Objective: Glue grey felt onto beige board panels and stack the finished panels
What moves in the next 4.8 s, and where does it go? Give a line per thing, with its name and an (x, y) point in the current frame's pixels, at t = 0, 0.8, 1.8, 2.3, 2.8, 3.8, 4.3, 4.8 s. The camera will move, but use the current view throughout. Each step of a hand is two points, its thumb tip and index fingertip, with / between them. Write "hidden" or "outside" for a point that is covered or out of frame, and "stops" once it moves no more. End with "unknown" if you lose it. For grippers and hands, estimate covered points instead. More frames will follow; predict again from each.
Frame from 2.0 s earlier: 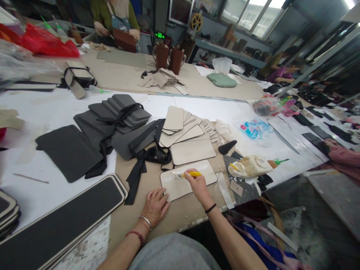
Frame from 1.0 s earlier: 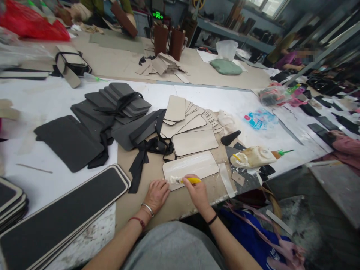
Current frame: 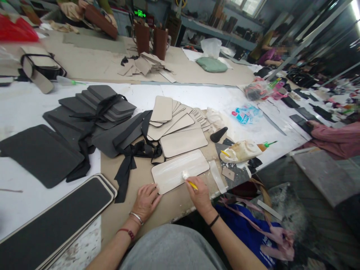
yellow-handled glue brush: (191, 183) (191, 170) (205, 161) (176, 163) (178, 181) (191, 177) (176, 165) (184, 169)
grey felt piece: (114, 138) (114, 138) (114, 138) (114, 138) (114, 138) (114, 138) (114, 138) (115, 130)
left hand: (159, 195)/(160, 190) (159, 195)/(159, 191) (158, 194)/(159, 190) (159, 195)/(159, 190) (159, 195)/(160, 190) (159, 196)/(160, 191) (114, 159)/(113, 161) (97, 140)/(100, 144)
right hand: (187, 183)/(185, 183) (186, 168)/(186, 168) (203, 159)/(203, 160) (172, 160)/(172, 163) (177, 177)/(176, 179) (185, 176)/(186, 176) (170, 161)/(172, 167) (178, 165)/(180, 172)

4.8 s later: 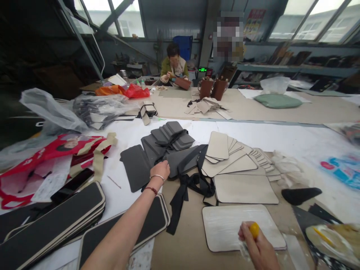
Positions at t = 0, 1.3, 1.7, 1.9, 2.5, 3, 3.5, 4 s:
yellow-handled glue brush: (251, 234) hidden (280, 233) (278, 231) (280, 230) (277, 229) (281, 226) (286, 229)
grey felt piece: (181, 160) (255, 254) (239, 230) (238, 228) (240, 227) (237, 227) (240, 227) (243, 229)
left hand: (168, 166)/(168, 169) (217, 237)/(205, 242) (212, 225)/(205, 219) (211, 224)/(205, 220) (210, 224)/(206, 221) (209, 224)/(205, 221) (208, 223)/(205, 221) (206, 219)/(204, 221)

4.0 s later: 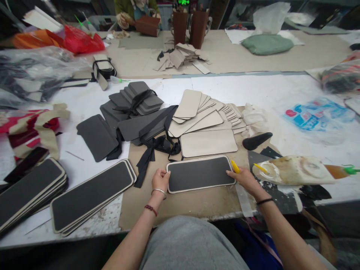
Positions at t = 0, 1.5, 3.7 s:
yellow-handled glue brush: (236, 168) hidden (230, 189)
beige board panel: (200, 174) (222, 244) (191, 190)
grey felt piece: (200, 174) (234, 201) (190, 188)
beige board panel: (208, 143) (169, 170) (197, 173)
left hand: (169, 172)/(167, 174) (177, 171)/(185, 181) (165, 183)/(166, 180)

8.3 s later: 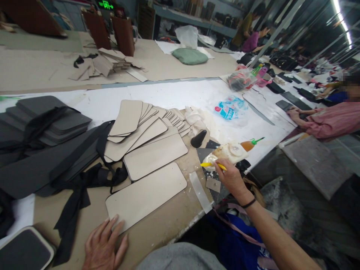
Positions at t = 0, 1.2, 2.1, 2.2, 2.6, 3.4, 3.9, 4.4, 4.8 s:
yellow-handled glue brush: (220, 166) hidden (155, 187) (170, 177) (172, 190) (184, 194) (132, 236) (141, 219) (174, 183)
left hand: (122, 237)/(123, 223) (121, 238)/(122, 226) (106, 260)/(115, 244) (106, 260)/(115, 244) (105, 260)/(114, 244) (104, 263)/(111, 250) (106, 263)/(113, 248) stops

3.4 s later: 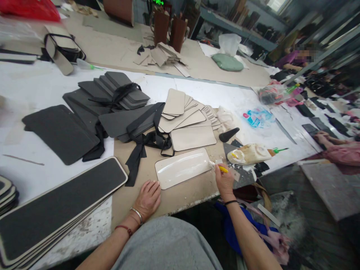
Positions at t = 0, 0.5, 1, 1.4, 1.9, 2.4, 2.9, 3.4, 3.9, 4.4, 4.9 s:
yellow-handled glue brush: (220, 168) (185, 181) (192, 172) (211, 159) (200, 163) (201, 154) (220, 154) (213, 167) (185, 179) (184, 171) (182, 169)
right hand: (216, 167)/(215, 167) (182, 177)/(181, 179) (185, 171)/(186, 172) (207, 156)/(207, 158) (194, 159)/(194, 162) (199, 150)/(198, 153) (217, 151)/(215, 154) (215, 163)/(212, 165) (183, 177)/(181, 179) (186, 165)/(185, 168) (183, 164)/(182, 167)

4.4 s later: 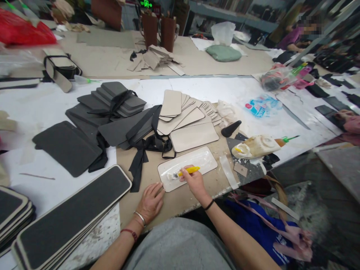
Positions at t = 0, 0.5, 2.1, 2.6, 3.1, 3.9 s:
yellow-handled glue brush: (186, 172) (183, 170) hidden hidden (235, 147) (212, 152)
grey felt piece: (125, 128) (125, 128) (129, 123) (83, 52) (181, 159) (189, 167)
left hand: (159, 197)/(164, 191) (159, 197)/(165, 191) (107, 131)/(113, 134) unknown

